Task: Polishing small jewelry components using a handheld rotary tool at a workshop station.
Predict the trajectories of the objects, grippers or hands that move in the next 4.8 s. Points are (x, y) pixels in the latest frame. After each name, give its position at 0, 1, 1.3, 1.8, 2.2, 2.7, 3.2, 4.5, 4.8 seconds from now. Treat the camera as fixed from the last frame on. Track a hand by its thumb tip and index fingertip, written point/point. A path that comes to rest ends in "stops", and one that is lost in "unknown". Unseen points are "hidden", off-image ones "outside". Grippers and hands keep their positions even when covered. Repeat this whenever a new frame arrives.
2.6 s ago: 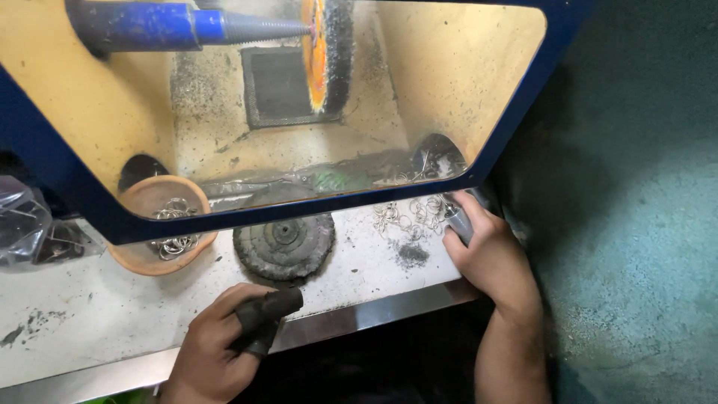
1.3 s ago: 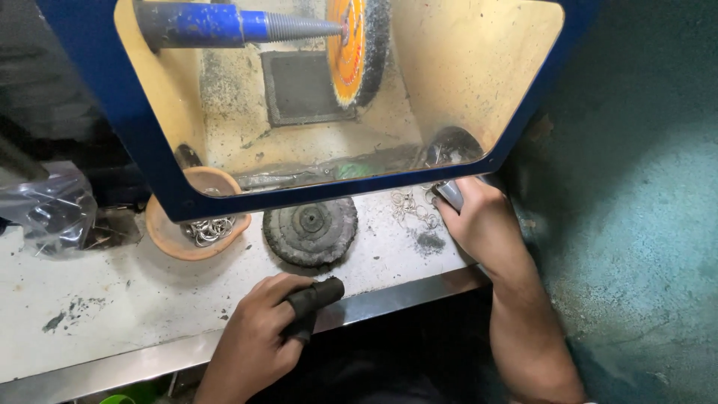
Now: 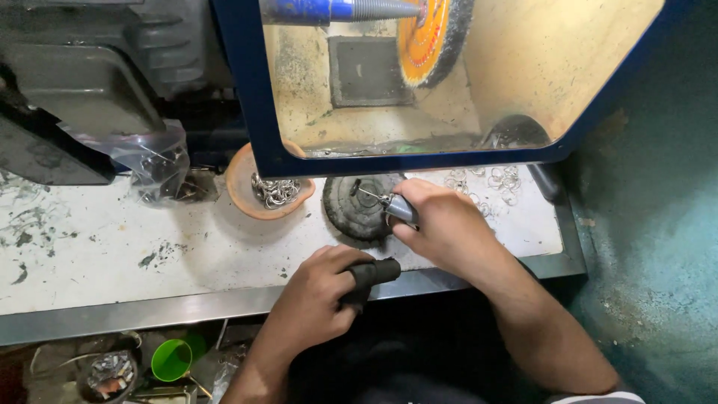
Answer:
handheld rotary tool: (404, 210) (415, 195) (423, 196) (426, 198) (431, 194) (456, 187) (452, 185) (450, 216) (439, 226)
left hand: (344, 304)/(372, 272) (386, 256)/(374, 216) (392, 244)/(369, 230) (380, 241)/(370, 229) (378, 244)/(370, 226) (375, 239)/(373, 230) (385, 237)/(374, 229) (359, 242)/(365, 237) (393, 239)/(373, 229)
right hand: (400, 227)/(397, 206) (392, 229)/(409, 180) (400, 229)/(419, 180) (402, 232)/(424, 185) (397, 230)/(441, 196) (439, 191)/(469, 188) (434, 188)/(460, 184) (438, 223)/(449, 206) (419, 233)/(433, 215)

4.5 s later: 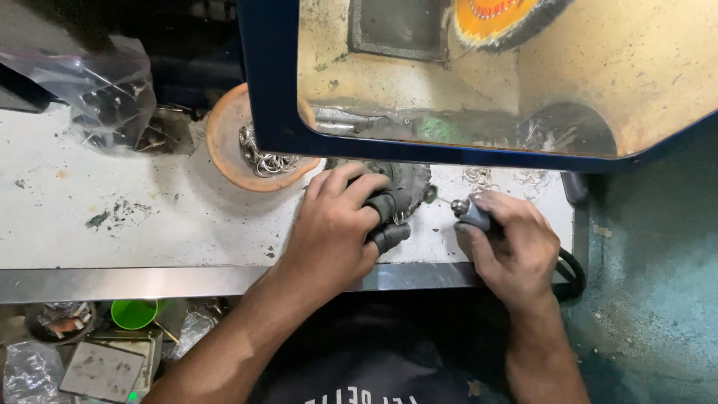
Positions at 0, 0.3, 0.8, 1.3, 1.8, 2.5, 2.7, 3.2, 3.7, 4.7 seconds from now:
handheld rotary tool: (477, 215) (462, 225) (453, 223) stops
left hand: (366, 228)/(374, 224) (406, 232)/(384, 215) (408, 230)/(395, 209) (409, 226)/(401, 205) (408, 224)/(406, 202) (410, 223)/(399, 205) (407, 226)/(389, 217) (396, 224)/(388, 214) (380, 225)/(398, 204) (399, 226)/(389, 214)
right hand: (461, 221)/(477, 204) (436, 228)/(458, 211) (430, 229)/(448, 209) (430, 229)/(447, 209) (432, 229)/(447, 209) (430, 229)/(450, 211) (433, 224)/(447, 207) (429, 226)/(447, 208) (425, 231)/(445, 212) (432, 228)/(449, 211)

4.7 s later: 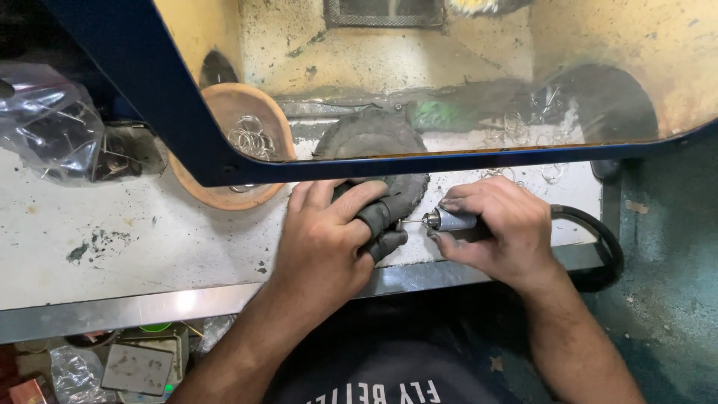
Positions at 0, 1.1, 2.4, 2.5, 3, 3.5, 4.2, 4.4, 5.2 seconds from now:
handheld rotary tool: (455, 220) (455, 219) (456, 219) (455, 220) (514, 207) (512, 208) (517, 217) (523, 222) (529, 220)
small silver ring: (399, 224) (400, 225) (401, 223) (399, 225) (397, 220) (369, 214) (322, 202) (306, 198) hidden
left hand: (393, 232)/(381, 220) (396, 231)/(382, 219) (375, 236)/(381, 219) (401, 237)/(389, 211) (405, 240)/(373, 217) (380, 232)/(393, 231) (337, 235)/(322, 190) (309, 209)/(266, 206) (387, 180)/(396, 167)
right hand: (432, 228)/(450, 207) (430, 229)/(447, 208) (429, 230)/(448, 209) (427, 232)/(447, 208) (506, 202)/(527, 198) (493, 205)/(522, 200) (502, 208)/(526, 202) (501, 216)/(530, 204) (506, 213)/(531, 207)

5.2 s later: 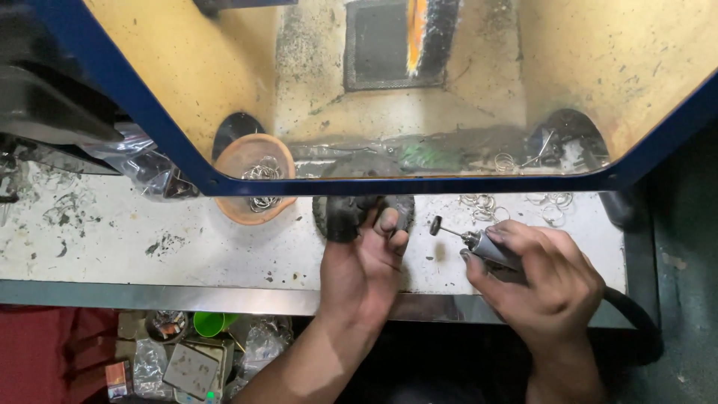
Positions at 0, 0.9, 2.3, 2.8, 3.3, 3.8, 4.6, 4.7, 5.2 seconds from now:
handheld rotary tool: (495, 250) (492, 250) (429, 219) (428, 217) (482, 209) (478, 204) (435, 231) (449, 231) (437, 250)
small silver ring: hidden (382, 207) (374, 245) stops
left hand: (354, 204)/(372, 196) (354, 230)/(374, 215) (372, 265)/(355, 234) (372, 264)/(363, 224) (380, 262)/(358, 249) (382, 266)/(360, 243) (382, 266)/(361, 244) (382, 267)/(360, 244) (383, 266)/(368, 232)
right hand: (475, 243)/(495, 238) (472, 245)/(493, 235) (397, 238)/(420, 188) (391, 237)/(427, 194) (459, 206)/(488, 191) (457, 203)/(496, 214) (420, 238)/(440, 215) (440, 241)/(453, 218) (419, 261)/(430, 236)

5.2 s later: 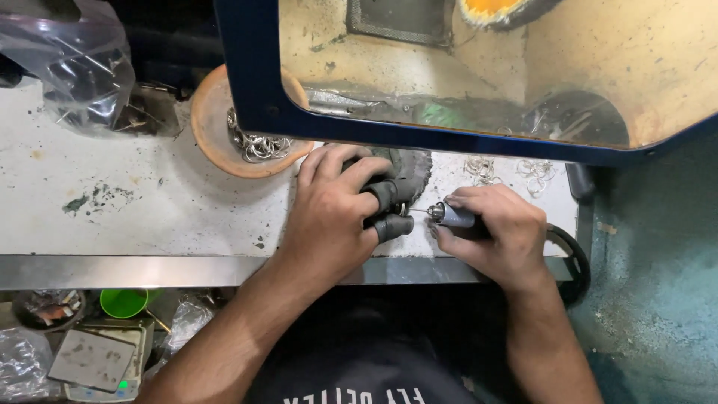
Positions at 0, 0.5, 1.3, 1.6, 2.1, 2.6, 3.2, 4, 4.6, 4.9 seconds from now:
handheld rotary tool: (457, 215) (454, 215) (455, 213) (456, 216) (455, 215) (513, 215) (509, 217) (482, 265) (490, 247) (481, 230)
left hand: (411, 230)/(397, 194) (410, 227)/(385, 208) (408, 230)/(383, 210) (408, 225)/(389, 204) (405, 223)/(384, 211) (406, 232)/(381, 210) (277, 216)/(223, 155) (422, 398)/(455, 297) (393, 306)/(414, 272) (400, 301)/(423, 259)
right hand: (434, 226)/(452, 201) (433, 224)/(449, 200) (431, 226)/(448, 202) (432, 226)/(447, 204) (430, 226)/(447, 203) (506, 214)/(525, 207) (497, 215)/(526, 206) (446, 273)/(447, 256) (451, 254)/(448, 230) (457, 233)/(447, 224)

